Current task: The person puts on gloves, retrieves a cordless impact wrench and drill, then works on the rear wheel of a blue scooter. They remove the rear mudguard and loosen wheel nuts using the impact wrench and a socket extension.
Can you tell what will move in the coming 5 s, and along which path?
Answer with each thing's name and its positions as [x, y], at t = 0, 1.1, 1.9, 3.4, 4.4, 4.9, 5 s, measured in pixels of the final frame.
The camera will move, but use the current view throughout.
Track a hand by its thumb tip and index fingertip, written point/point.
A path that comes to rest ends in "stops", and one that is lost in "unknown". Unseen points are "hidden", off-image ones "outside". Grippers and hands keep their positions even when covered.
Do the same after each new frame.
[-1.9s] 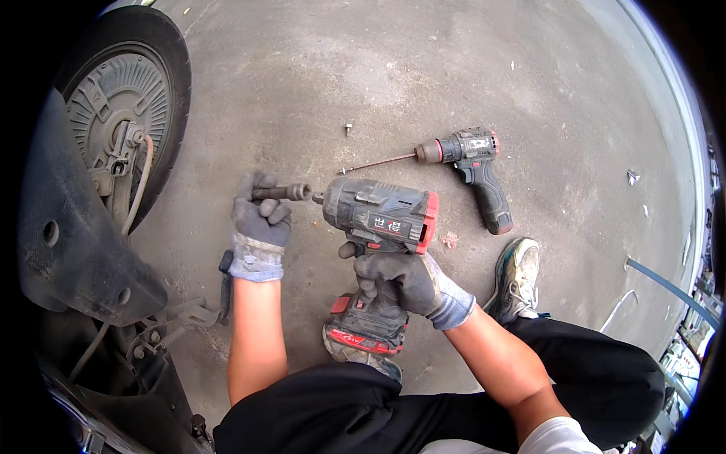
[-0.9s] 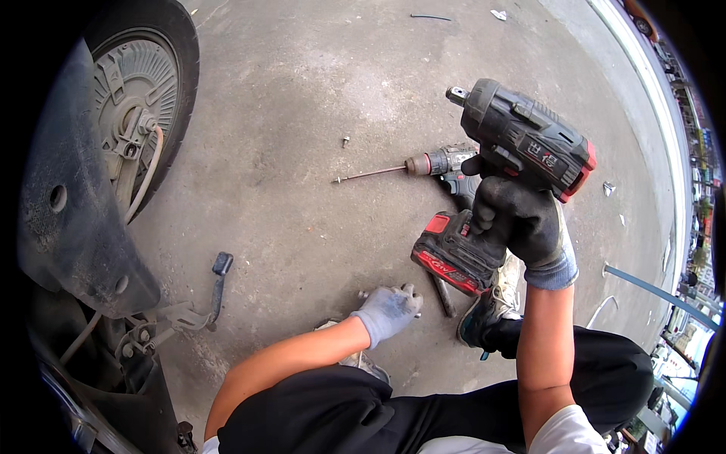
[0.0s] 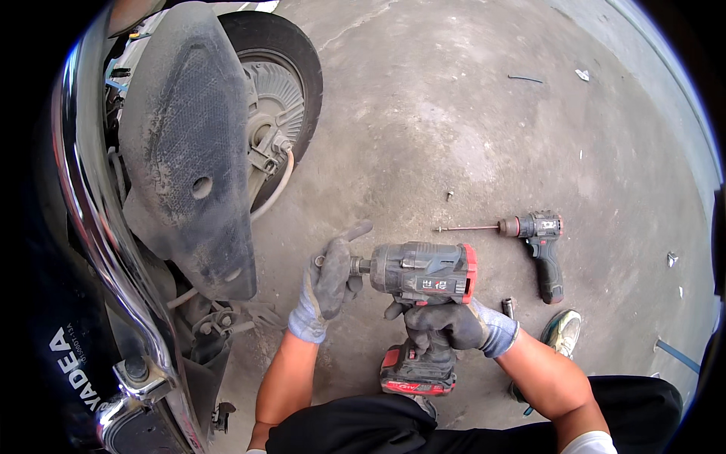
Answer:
black and red cordless impact wrench: [422, 297] [317, 205] [322, 203] [328, 201] [626, 176] [689, 246] [709, 286]
dark medium-length socket: [321, 262] [360, 355] [357, 290] [360, 266] [497, 316] [531, 317] [561, 304]
long steel tube socket: [509, 311] [509, 311] [509, 311] [509, 311] [509, 311] [560, 317] [608, 298]
short chrome socket: [355, 266] [255, 170] [259, 169] [268, 170] [568, 126] [597, 268] [625, 300]
left hand: [342, 244]/[367, 240] [425, 352]/[410, 289] [410, 267]/[392, 242] [408, 248]/[386, 232] [502, 342]/[505, 335] [562, 340]/[554, 331] [625, 321]/[611, 314]
right hand: [416, 321]/[399, 315] [314, 215]/[300, 194] [315, 219]/[308, 201] [319, 219]/[315, 209] [619, 182]/[605, 169] [668, 294]/[655, 278] [676, 337]/[671, 315]

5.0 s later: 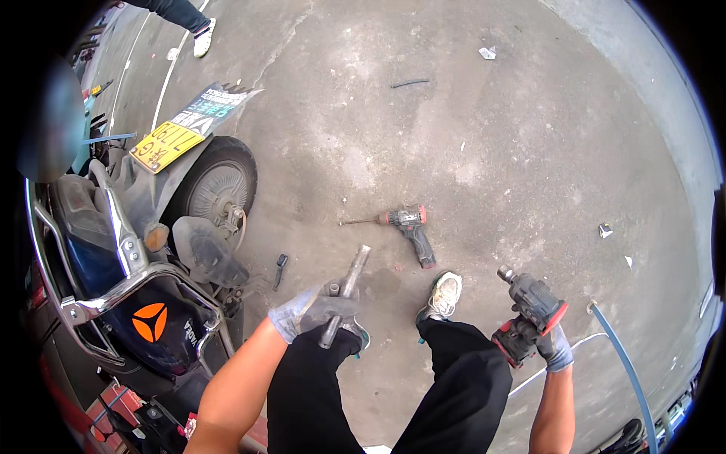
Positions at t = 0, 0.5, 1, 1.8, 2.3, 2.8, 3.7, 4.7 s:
black and red cordless impact wrench: [533, 312] [632, 371] hidden [283, 34] [248, 75] [249, 103] stops
cordless drill with long screwdriver bit: [407, 220] [407, 220] [407, 220] [407, 220] [407, 220] [400, 220] [373, 112] [131, 122]
dark medium-length socket: [334, 292] hidden hidden hidden hidden hidden [301, 161] hidden
long steel tube socket: [345, 296] [271, 333] [231, 193] [321, 117] hidden hidden [287, 125] [287, 125]
short chrome socket: [506, 274] [626, 281] outside [266, 57] hidden hidden [239, 125] [239, 125]
left hand: [358, 309]/[354, 303] [297, 335]/[293, 331] [280, 206]/[280, 202] [356, 136]/[357, 141] [326, 164]/[319, 172] [393, 219]/[399, 221] [362, 116]/[368, 113] [155, 147]/[155, 149]
right hand: [523, 329]/[521, 308] [603, 383]/[609, 348] unknown

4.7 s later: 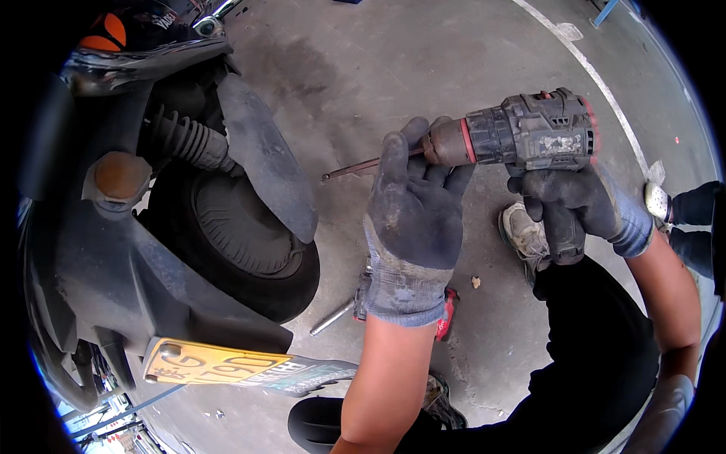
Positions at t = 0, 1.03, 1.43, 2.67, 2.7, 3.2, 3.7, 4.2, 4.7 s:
black and red cordless impact wrench: [391, 304] [391, 304] [391, 304] [391, 304] [391, 304] [391, 304] [391, 304] [391, 304] [405, 311]
cordless drill with long screwdriver bit: [533, 138] [430, 105] [380, 81] [406, 80] [405, 80] [422, 68] [494, 120] [489, 119] [483, 118]
gray plastic swingarm cover: [267, 157] [267, 157] [267, 157] [267, 157] [267, 157] [267, 157] [264, 160] [211, 155] [215, 177]
small silver screw: hidden [287, 151] [287, 151] [285, 158] [285, 160] [298, 141] [402, 134] [396, 132] [394, 139]
left hand: [374, 153]/[397, 125] [289, 161]/[292, 144] [462, 43]/[434, 26] [462, 68]/[453, 63] [461, 68]/[452, 63] [473, 55]/[454, 38] [325, 231]/[316, 238] [192, 255]/[187, 252] [372, 290]/[367, 299]
right hand: [536, 196]/[512, 167] [437, 144]/[420, 141] [441, 106]/[413, 105] [443, 101]/[419, 108] [442, 101]/[418, 107] [444, 105]/[420, 115] [498, 134]/[491, 147] [492, 137]/[495, 144] [426, 228]/[432, 218]

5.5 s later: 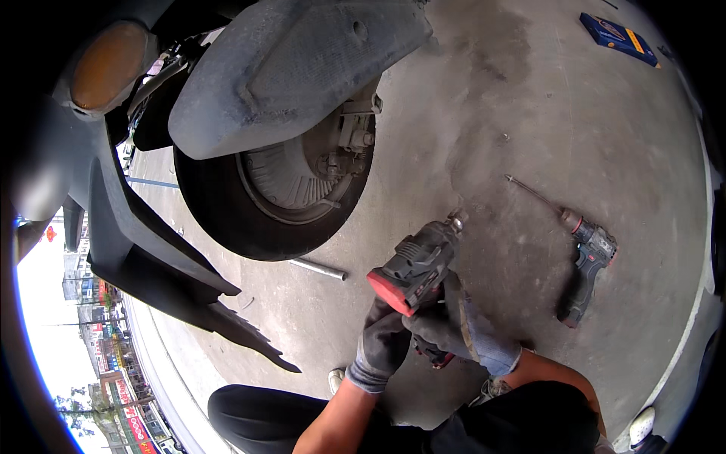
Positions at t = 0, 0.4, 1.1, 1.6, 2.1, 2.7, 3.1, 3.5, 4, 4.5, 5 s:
black and red cordless impact wrench: [420, 281] [466, 215] [437, 190] [442, 185] [473, 211] [521, 278] [519, 288] [521, 288] [483, 299] [507, 309] [516, 302]
long steel tube socket: [318, 268] [318, 268] [318, 268] [318, 268] [316, 341] [447, 250] [484, 248] [484, 248] [484, 248] [484, 248] [477, 234]
short chrome socket: [457, 219] [397, 146] [368, 140] [369, 141] [421, 154] [496, 225] [503, 237] [505, 236] [455, 242] [449, 249] [443, 255]
steel axle nut: [363, 138] [363, 138] [363, 138] [363, 138] [363, 138] [363, 138] [385, 138] [447, 179] [493, 215] stops
left hand: [403, 313]/[410, 285] [369, 274]/[386, 260] [294, 240]/[271, 239] [326, 287]/[307, 286] [319, 336]/[314, 341] [445, 253]/[425, 241] [368, 126]/[398, 120] [450, 213]/[433, 202] [446, 209]/[461, 224] [434, 247]/[414, 226] [448, 264]/[449, 263]
right hand: [411, 318]/[423, 282] [456, 229]/[432, 218] [424, 194]/[416, 195] [437, 191]/[423, 195] [473, 208]/[446, 214] [522, 272]/[502, 269] [522, 286]/[502, 284] [525, 287]/[505, 284] [474, 307]/[464, 299] [500, 314]/[490, 306] [515, 306]/[494, 299]

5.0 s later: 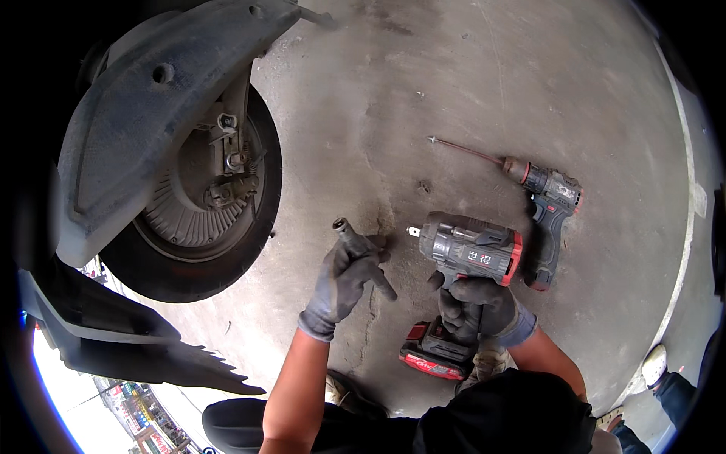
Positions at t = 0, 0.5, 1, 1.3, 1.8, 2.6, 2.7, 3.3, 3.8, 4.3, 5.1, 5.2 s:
black and red cordless impact wrench: [465, 278] [448, 289] [449, 291] [436, 292] [365, 353] [322, 324] [321, 322] [310, 330] [311, 333] [314, 335] [318, 339] [320, 339]
long steel tube socket: [352, 241] [324, 266] [308, 291] [329, 292] [271, 277] [244, 242] [249, 237] [259, 231] [256, 232] [257, 235] [260, 244] [261, 244]
left hand: [375, 255]/[378, 253] [358, 263]/[344, 263] [353, 273]/[346, 269] [356, 281]/[351, 273] [276, 281]/[302, 278] [267, 248]/[265, 258] [266, 248]/[265, 258] [262, 242]/[264, 255] [269, 245]/[264, 249] [269, 247]/[267, 262] [275, 256]/[275, 270] [276, 256]/[276, 270]
right hand: [458, 289]/[435, 283] [445, 322]/[424, 310] [448, 323]/[428, 311] [431, 318]/[416, 322] [388, 363]/[368, 332] [309, 343]/[303, 322] [305, 340]/[297, 313] [302, 342]/[297, 316] [307, 341]/[299, 317] [307, 346]/[305, 333] [314, 348]/[312, 335] [313, 349]/[311, 336]

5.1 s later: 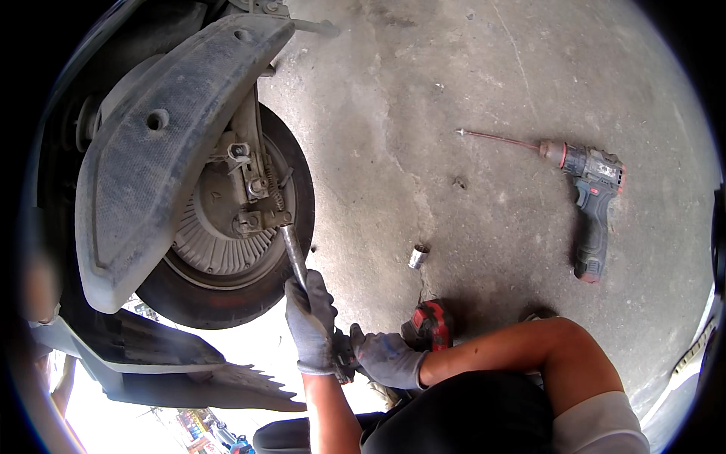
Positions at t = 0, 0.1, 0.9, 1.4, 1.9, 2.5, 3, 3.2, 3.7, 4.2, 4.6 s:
black and red cordless impact wrench: [368, 350] [369, 350] [369, 353] [372, 356] [375, 356] [384, 363] [384, 354] [390, 351] [398, 353] [404, 354] [427, 344]
long steel tube socket: [297, 264] [298, 264] [298, 271] [302, 275] [305, 272] [321, 284] [379, 244] [395, 247] [396, 247] [396, 251] [375, 255]
left hand: [316, 273]/[318, 286] [317, 273]/[319, 286] [316, 280]/[317, 295] [320, 285]/[322, 298] [325, 281]/[327, 293] [337, 292]/[342, 303] [379, 270]/[372, 262] [395, 274]/[389, 267] [392, 278]/[388, 280] [403, 278]/[396, 292] [394, 269]/[393, 281]
right hand: [365, 358]/[362, 346] [364, 359]/[361, 346] [363, 364]/[365, 355] [367, 369]/[362, 343] [377, 365]/[373, 352] [385, 370]/[377, 344] [359, 352]/[351, 349] [372, 357]/[376, 350] [386, 343]/[387, 349] [409, 356]/[413, 349] [441, 356]/[440, 348]

